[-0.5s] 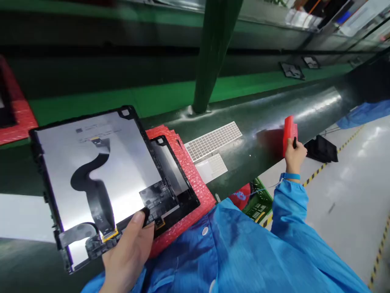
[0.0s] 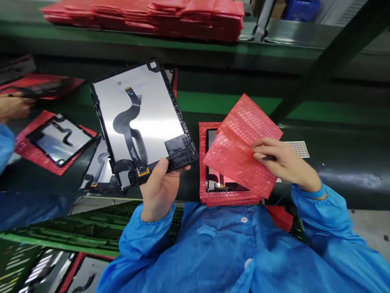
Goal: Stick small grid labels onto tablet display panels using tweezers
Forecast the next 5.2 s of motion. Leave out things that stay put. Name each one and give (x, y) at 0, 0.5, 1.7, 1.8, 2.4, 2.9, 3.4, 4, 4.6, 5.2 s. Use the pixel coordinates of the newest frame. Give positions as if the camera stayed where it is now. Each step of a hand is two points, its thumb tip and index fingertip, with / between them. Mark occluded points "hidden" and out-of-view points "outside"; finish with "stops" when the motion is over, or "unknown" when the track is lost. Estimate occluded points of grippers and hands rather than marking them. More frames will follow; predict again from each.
tablet display panel with black flex cable: (142, 124) (213, 146) (227, 148) stops
black tweezers: (268, 158) (291, 144) (268, 137) (268, 137) (265, 132) (263, 135) (263, 135) (263, 134) (262, 134) (286, 171)
red bubble wrap sheet: (243, 147) (224, 151) stops
left hand: (169, 158)/(164, 146) (229, 172)/(233, 168) (259, 174)/(252, 164) (258, 175)/(251, 166) (249, 169)/(248, 161) (245, 165)/(244, 156) (246, 164)/(246, 152) (246, 162)/(246, 151) (246, 165)/(246, 150) (247, 166)/(246, 148)
right hand: (262, 160)/(254, 161) (277, 138)/(263, 146) (259, 140)/(259, 141) (259, 139)/(259, 141) (259, 134)/(260, 136) (256, 138)/(256, 140) (255, 138)/(256, 140) (256, 137)/(256, 140) (255, 137)/(255, 140) (276, 173)/(277, 174)

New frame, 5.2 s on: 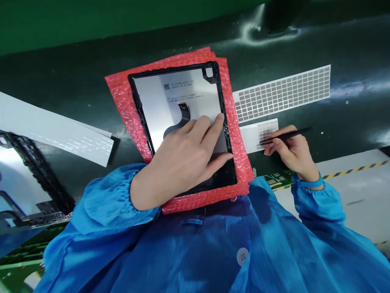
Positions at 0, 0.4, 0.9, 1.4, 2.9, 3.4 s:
black tweezers: (286, 135) (284, 135) (286, 131) (244, 81) (143, 89) (138, 80)
small grey label: hidden hidden hidden (202, 127) (134, 128) (127, 122)
left hand: (227, 155)/(221, 118) (223, 150)/(222, 118) (222, 151)/(222, 117) (199, 200)/(204, 168) (179, 169)/(192, 152) (182, 167)/(193, 149)
right hand: (272, 141)/(272, 140) (269, 140)/(271, 140) (272, 135)/(273, 138) (225, 101)/(226, 99) (138, 107)/(142, 110) (127, 94)/(142, 104)

